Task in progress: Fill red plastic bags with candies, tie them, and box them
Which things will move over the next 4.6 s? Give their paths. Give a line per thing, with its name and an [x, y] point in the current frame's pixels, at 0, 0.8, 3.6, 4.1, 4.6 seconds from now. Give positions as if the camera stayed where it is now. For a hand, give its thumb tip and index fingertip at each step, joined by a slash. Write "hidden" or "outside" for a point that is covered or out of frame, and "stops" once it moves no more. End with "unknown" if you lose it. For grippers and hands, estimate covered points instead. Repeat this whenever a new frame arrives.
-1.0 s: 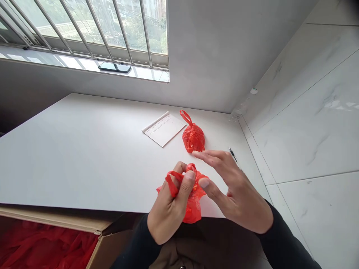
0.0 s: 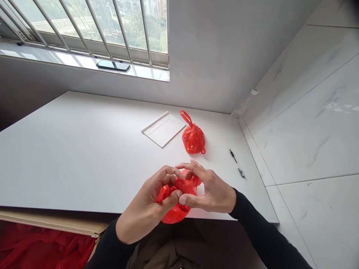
red plastic bag of candies: [178, 200] [175, 193] hidden hidden hidden
red plastic bag of candies: [194, 140] [194, 140] [194, 140] [194, 140] [180, 148]
left hand: [182, 189]/[183, 182] [140, 199]/[146, 186] unknown
right hand: [180, 203]/[176, 169] [207, 169]/[207, 173] unknown

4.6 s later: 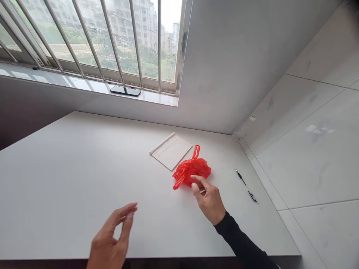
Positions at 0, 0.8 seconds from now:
red plastic bag of candies: [192, 171] [190, 205]
left hand: [142, 212]/[144, 205] [175, 199]/[173, 184]
right hand: [194, 184]/[191, 177] [218, 196]/[216, 183]

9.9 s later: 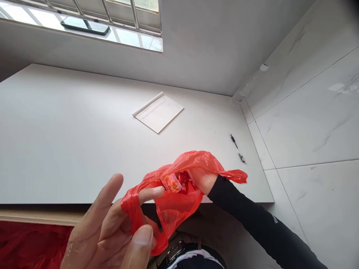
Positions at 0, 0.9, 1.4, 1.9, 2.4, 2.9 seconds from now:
red plastic bag of candies: [178, 191] [189, 195] [197, 195] [188, 188] [185, 192] [183, 194]
right hand: [187, 167]/[184, 175] [257, 179]/[257, 166] [240, 185]/[237, 175] [201, 182]/[186, 162] [203, 199]/[198, 195] [182, 175]/[171, 172]

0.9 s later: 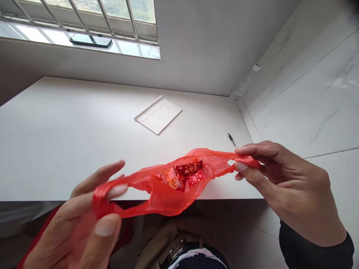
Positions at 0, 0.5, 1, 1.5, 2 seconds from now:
red plastic bag of candies: [179, 183] [182, 179] [177, 176] [175, 180] [176, 186]
right hand: [239, 167]/[238, 156] [221, 172]/[214, 161] [188, 171]/[173, 153] [191, 186]/[185, 180] [176, 169]/[167, 167]

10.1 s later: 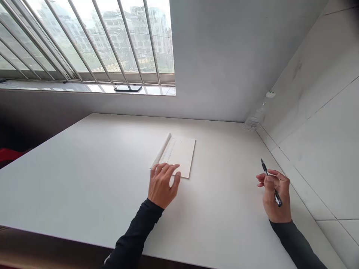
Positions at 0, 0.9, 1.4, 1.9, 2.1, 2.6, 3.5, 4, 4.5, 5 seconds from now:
white paper notepad: [176, 156] [185, 172] [189, 177] stops
black and clear pen: [271, 183] [205, 159] [211, 156] stops
left hand: [175, 169]/[177, 164] [169, 149]/[170, 146] [171, 151]/[173, 153] stops
right hand: [266, 177]/[268, 172] [197, 150]/[197, 145] [194, 154]/[192, 155] [192, 159]/[191, 160] stops

